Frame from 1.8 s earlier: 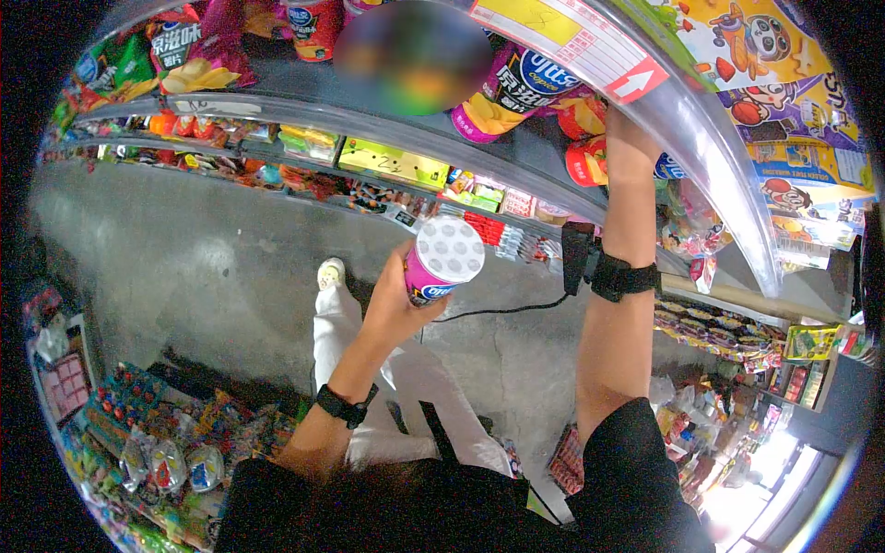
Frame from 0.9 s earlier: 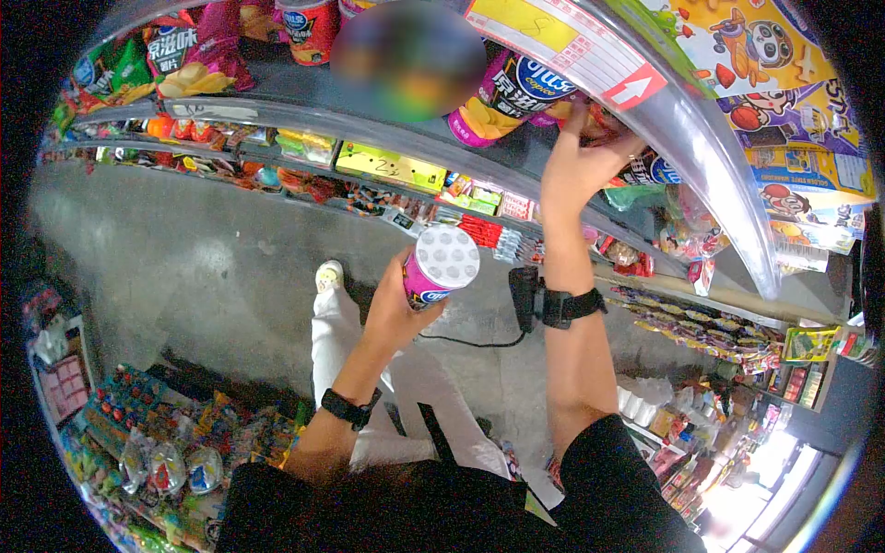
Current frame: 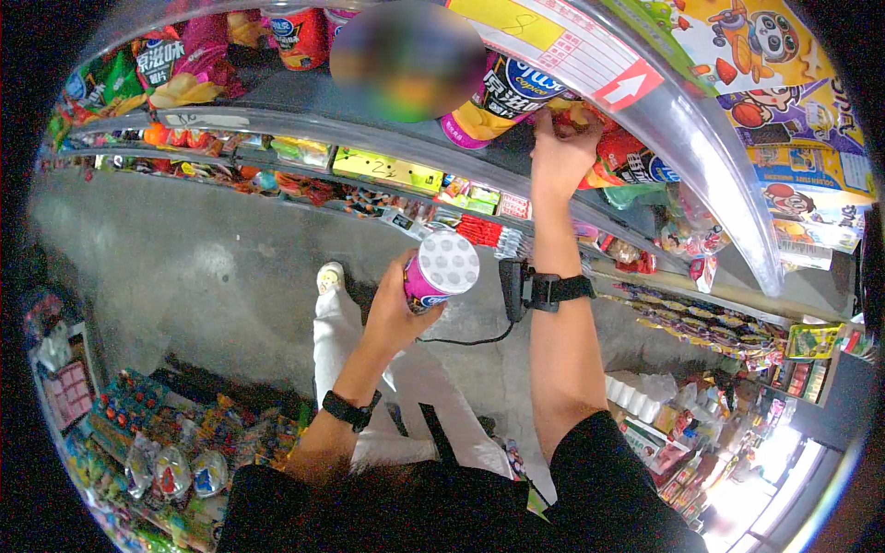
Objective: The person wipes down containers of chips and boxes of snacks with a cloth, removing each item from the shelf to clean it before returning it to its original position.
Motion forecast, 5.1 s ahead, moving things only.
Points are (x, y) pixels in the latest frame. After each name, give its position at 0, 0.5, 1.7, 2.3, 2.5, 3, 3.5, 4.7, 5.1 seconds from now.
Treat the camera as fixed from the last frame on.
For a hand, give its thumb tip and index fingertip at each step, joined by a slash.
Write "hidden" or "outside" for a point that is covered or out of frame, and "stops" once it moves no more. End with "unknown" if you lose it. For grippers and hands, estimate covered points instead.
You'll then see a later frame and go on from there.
purple Copico chip can: (437, 275) (428, 274) (400, 172) (416, 153) (410, 148) (380, 165) (355, 197) (425, 295) (427, 285)
purple Copico chip can: (567, 111) (564, 118) hidden hidden hidden hidden hidden (574, 90) (583, 78)
left hand: (441, 304)/(416, 254) (435, 306)/(408, 254) (387, 243)/(366, 137) (402, 218)/(378, 123) (396, 215)/(370, 119) (370, 231)/(343, 129) (349, 268)/(319, 160) (444, 316)/(404, 279) (439, 306)/(413, 268)
right hand: (543, 109)/(571, 112) (542, 105)/(565, 102) (530, 111)/(554, 91) (523, 112)/(544, 96) (526, 114)/(539, 101) (532, 108)/(541, 107) (544, 103)/(546, 93) (527, 119)/(583, 104) (528, 109)/(582, 101)

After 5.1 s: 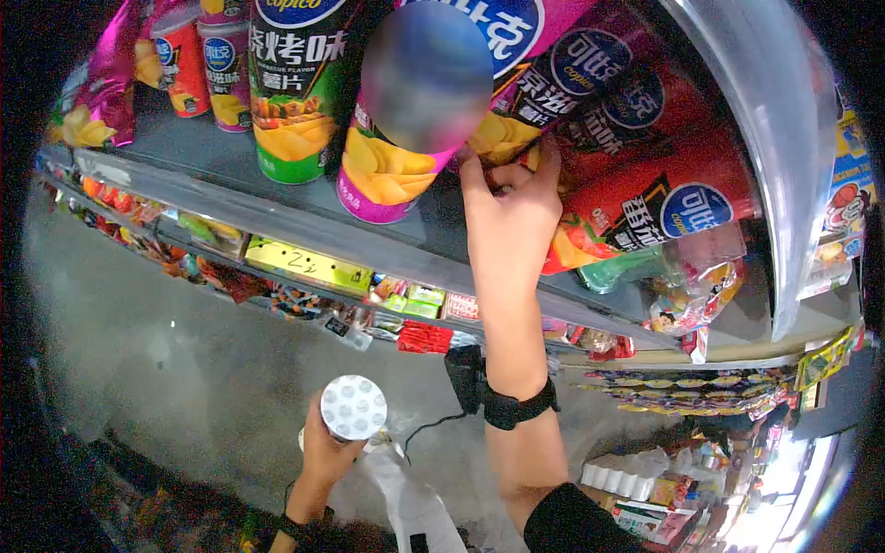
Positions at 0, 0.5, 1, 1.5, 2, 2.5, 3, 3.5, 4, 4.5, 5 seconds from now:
purple Copico chip can: (351, 411) (359, 424) (356, 407) (525, 302) (561, 321) (589, 267) (596, 242) (571, 221) (568, 214) (564, 326) (537, 267)
purple Copico chip can: (542, 97) (539, 99) (521, 122) stops
left hand: (369, 436)/(333, 388) (373, 454)/(336, 405) (382, 446)/(339, 394) (510, 414)/(468, 268) (458, 370)/(396, 285) (480, 326)/(451, 233) (510, 300)/(446, 177) (519, 287)/(456, 170) (535, 295)/(476, 142) (564, 416)/(527, 262) (485, 393)/(374, 248)
right hand: (465, 158)/(542, 141) (470, 154)/(518, 150) (464, 189)/(517, 179) (472, 391)/(560, 285) (530, 368)/(604, 308) (534, 328)/(614, 255) (499, 312)/(600, 221) (497, 294)/(606, 189) (480, 304)/(599, 155) (505, 460)/(679, 283) (564, 304)/(600, 229)

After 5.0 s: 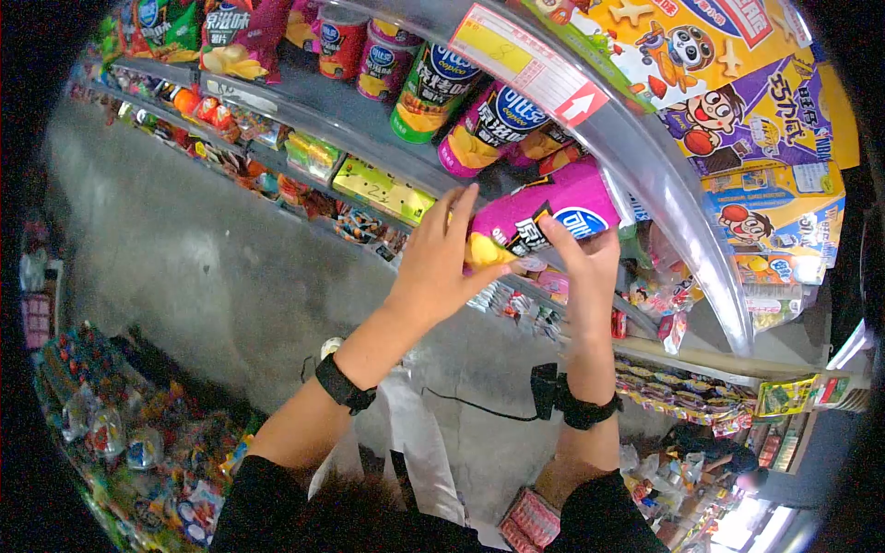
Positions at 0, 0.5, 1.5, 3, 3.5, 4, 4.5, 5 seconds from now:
purple Copico chip can: (542, 217) (540, 187) (540, 164) (552, 167) stops
red Copico chip can: (602, 199) (602, 199) (602, 199) (597, 213) (597, 236) (613, 228) (593, 248) (572, 253)
left hand: (503, 268)/(468, 187) (485, 253)/(461, 200) (518, 248)/(507, 190) (538, 274)/(549, 219) (552, 292)/(539, 227) (578, 268)/(566, 209) (564, 310)/(544, 253) (533, 314)/(514, 260)
right hand: (541, 221)/(569, 200) (581, 165)/(605, 154) (552, 143)/(593, 130) (582, 219)/(615, 204) (574, 250)/(612, 225) (579, 250)/(613, 222) (592, 277)/(608, 235) (597, 263)/(605, 235)

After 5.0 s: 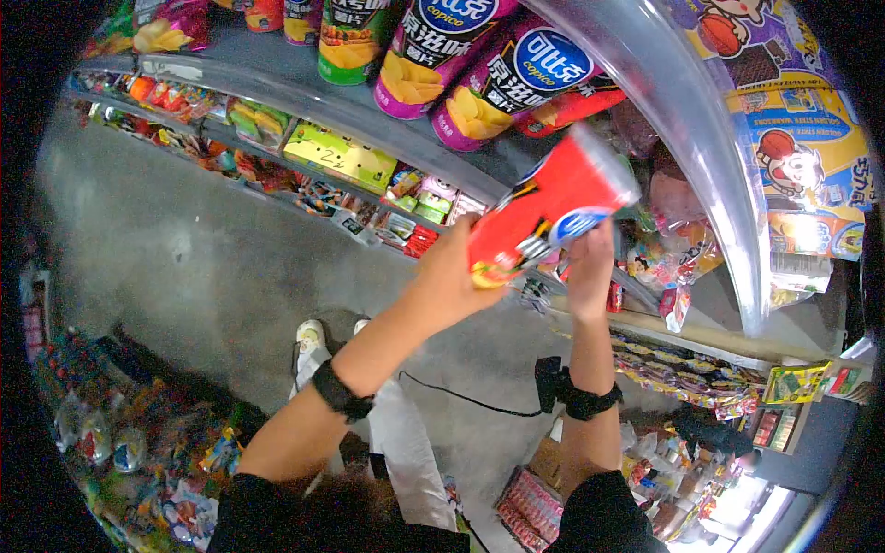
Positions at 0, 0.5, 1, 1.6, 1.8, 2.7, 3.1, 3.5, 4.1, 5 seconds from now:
red Copico chip can: (550, 207) (406, 267) (419, 270) (419, 277) (418, 277) (503, 311) (602, 288) (620, 236) (583, 220) (608, 183)
left hand: (503, 288)/(476, 220) (399, 316)/(374, 269) (410, 320)/(384, 273) (406, 329)/(381, 281) (404, 328)/(378, 280) (437, 289)/(446, 233) (553, 235)/(574, 192) (557, 207)/(560, 146) (566, 212)/(545, 148) (556, 240)/(535, 150)
right hand: (584, 220)/(594, 185) (605, 78)/(632, 57) (606, 77)/(632, 58) (602, 77)/(628, 60) (598, 74)/(627, 56) (532, 406)/(590, 278) (556, 417)/(663, 324) (571, 279)/(696, 239) (546, 263)/(652, 151) (614, 178)/(644, 145)

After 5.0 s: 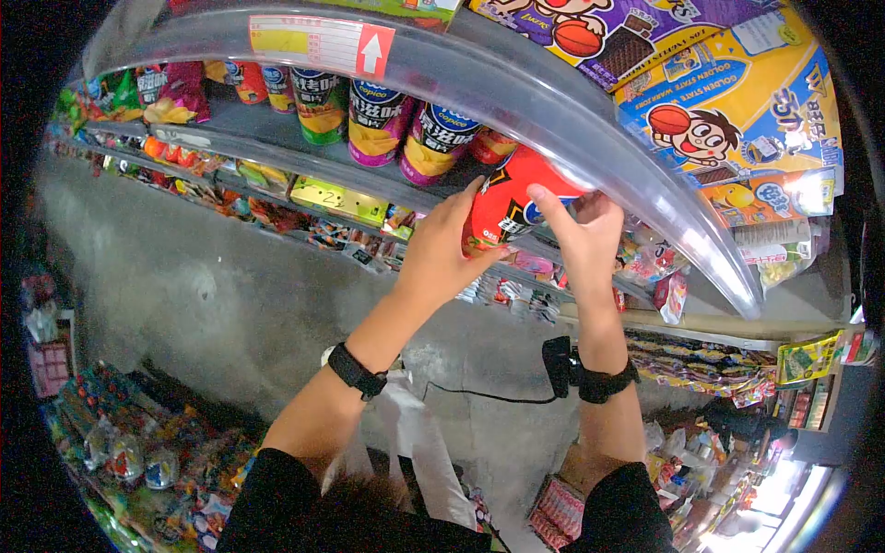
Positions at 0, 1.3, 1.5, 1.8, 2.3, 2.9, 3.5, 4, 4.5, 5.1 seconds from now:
red Copico chip can: (523, 198) (500, 167) (500, 167) (498, 165) (500, 166) (493, 177) stops
left hand: (505, 251)/(475, 178) (493, 256)/(477, 201) (493, 255)/(478, 203) (488, 255)/(475, 200) (458, 267)/(445, 205) (180, 276)/(111, 215) unknown
right hand: (527, 192)/(559, 155) (502, 158)/(535, 136) (502, 153)/(541, 133) (491, 158)/(541, 135) (476, 182)/(524, 154) (519, 346)/(541, 314) (542, 391)/(560, 365) (546, 390)/(559, 367) (544, 387)/(552, 365) (542, 390)/(549, 370)

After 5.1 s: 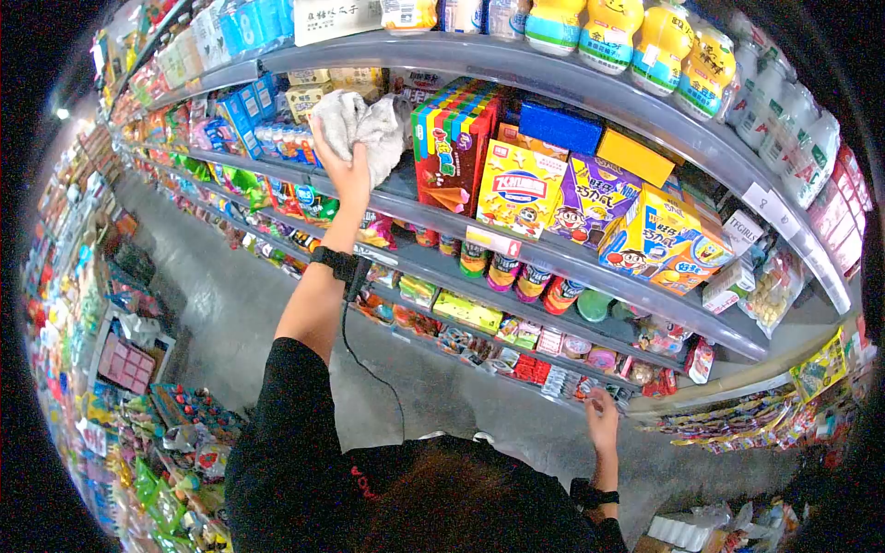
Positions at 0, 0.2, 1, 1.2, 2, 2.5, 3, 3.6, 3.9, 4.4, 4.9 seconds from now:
light gray cloth: (359, 131) (357, 127) (314, 170) (316, 236) (516, 357) (533, 357) (493, 354) (425, 346) (414, 345) (404, 364) (399, 368)
left hand: (358, 144)/(317, 118) (354, 140)/(308, 117) (299, 196)/(243, 176) (301, 261)/(245, 240) (508, 390)/(472, 333) (480, 361)/(477, 354) (485, 351)/(479, 316) (415, 356)/(410, 316) (420, 353)/(415, 325) (407, 367)/(398, 345) (399, 373)/(391, 360)
right hand: (588, 401)/(593, 392) (588, 402)/(592, 394) (582, 401)/(586, 392) (574, 392)/(578, 384) (558, 345)/(544, 338) (588, 368)/(590, 340) (501, 384)/(524, 326) (425, 358)/(433, 317) (438, 325)/(437, 288) (551, 148)/(554, 112) (566, 146)/(563, 106)

